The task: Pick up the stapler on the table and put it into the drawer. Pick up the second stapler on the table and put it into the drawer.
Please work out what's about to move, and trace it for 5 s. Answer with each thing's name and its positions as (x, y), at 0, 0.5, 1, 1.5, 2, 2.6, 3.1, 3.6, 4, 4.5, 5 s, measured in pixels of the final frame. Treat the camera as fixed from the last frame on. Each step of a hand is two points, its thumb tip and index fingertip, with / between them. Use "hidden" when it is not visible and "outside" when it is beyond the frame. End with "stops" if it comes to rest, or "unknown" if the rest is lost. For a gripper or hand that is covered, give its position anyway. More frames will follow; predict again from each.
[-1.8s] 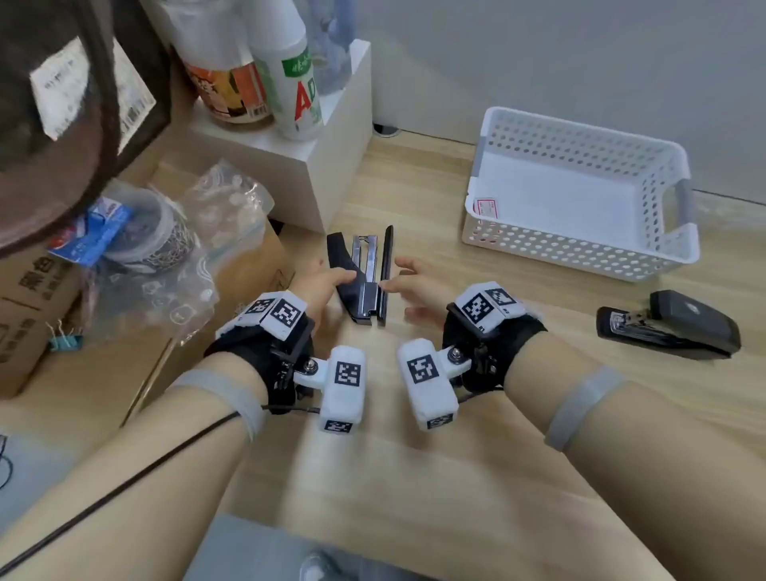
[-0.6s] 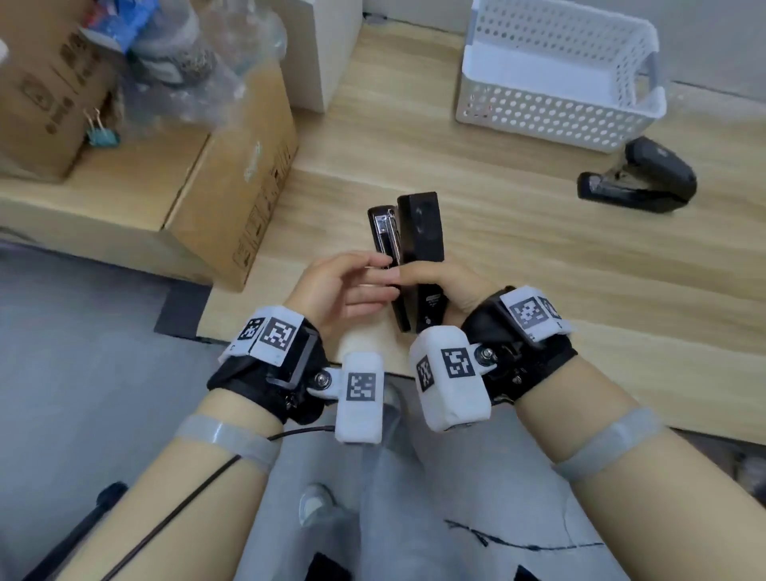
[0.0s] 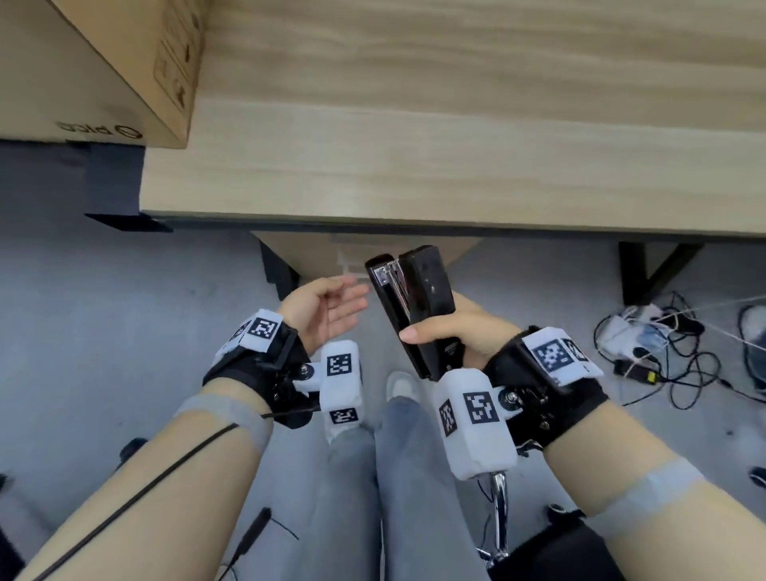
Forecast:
large glossy black stapler: (416, 309) (439, 299) (419, 309) (382, 334) (324, 313) (289, 329) (288, 339) stops
wood-front drawer with white handle: (365, 254) (373, 250) (360, 281) (359, 316) stops
left hand: (345, 280)/(360, 277) (355, 241)/(359, 240) (340, 304)/(347, 305) (199, 324)/(203, 317) (269, 370)/(254, 336) (268, 391)/(250, 342) (261, 395)/(254, 359) (520, 176)/(539, 159) (612, 122)/(532, 39) (625, 113)/(537, 13) (614, 117)/(533, 6)
right hand: (400, 346)/(391, 303) (422, 320)/(412, 297) (406, 330)/(392, 311) (360, 351)/(358, 333) (303, 317)/(318, 313) (251, 344)/(299, 342) (291, 337)/(307, 316) (539, 174)/(539, 159) (715, 24)/outside outside outside

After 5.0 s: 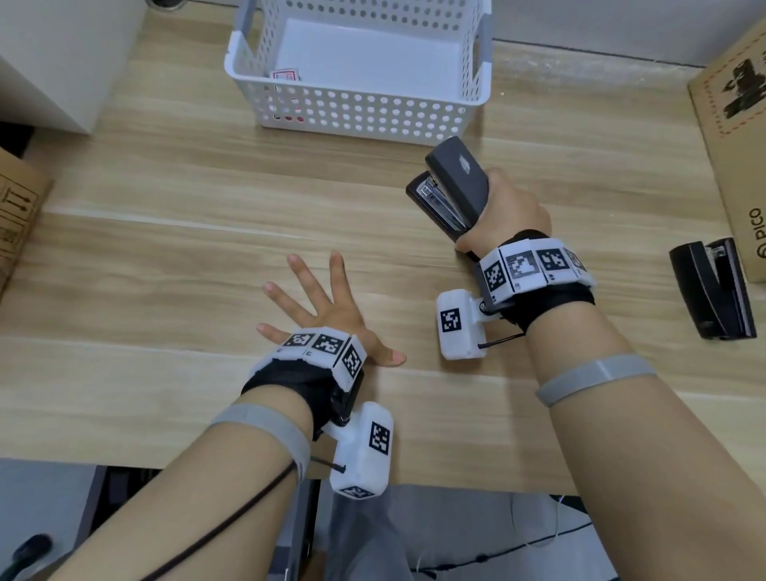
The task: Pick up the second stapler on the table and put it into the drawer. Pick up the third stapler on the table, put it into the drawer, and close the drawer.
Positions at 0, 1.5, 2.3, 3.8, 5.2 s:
dark grey rounded stapler: (452, 192) (176, 509) (188, 496) hidden hidden
small black stapler: (712, 289) hidden hidden (727, 291) outside
left hand: (400, 357)/(332, 250) (100, 567)/(79, 523) outside/(87, 514) (510, 369)/(483, 282) (142, 553)/(179, 531)
right hand: (464, 241)/(478, 189) (166, 522)/(199, 517) (179, 524)/(213, 496) (689, 323)/(729, 290) outside

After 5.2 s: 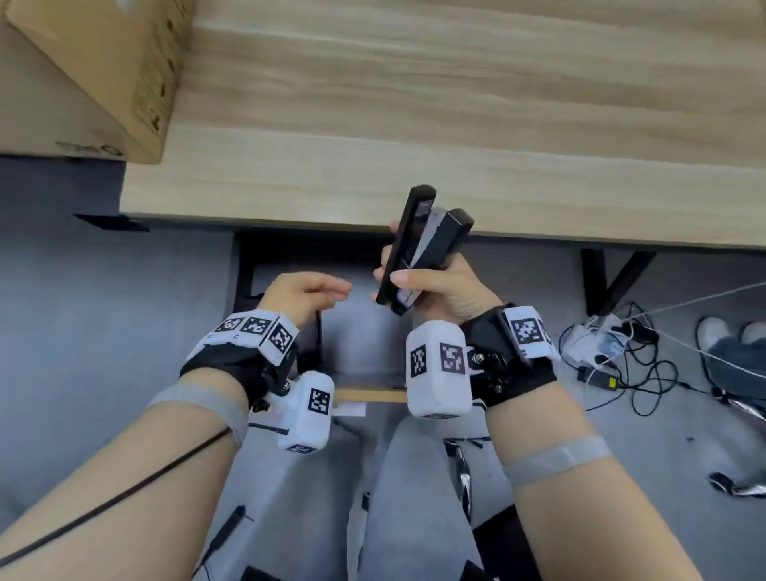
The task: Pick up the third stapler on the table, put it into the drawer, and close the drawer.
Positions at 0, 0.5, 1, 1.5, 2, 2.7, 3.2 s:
small black stapler: (419, 248) (351, 325) (349, 335) (356, 337) (342, 345) (342, 345) hidden
wood-front drawer with white handle: (341, 335) (341, 335) (341, 335) (341, 335) (341, 335) (327, 283) (341, 263)
left hand: (324, 304)/(349, 291) (287, 398)/(274, 378) (288, 387)/(273, 360) (285, 400)/(274, 365) (258, 400)/(249, 393) (285, 324)/(284, 326) (306, 277)/(298, 248)
right hand: (392, 282)/(387, 247) (338, 327)/(347, 331) (334, 348)/(361, 344) (349, 347)/(373, 339) (345, 400)/(340, 412) (351, 314)/(347, 311) (363, 270)/(366, 252)

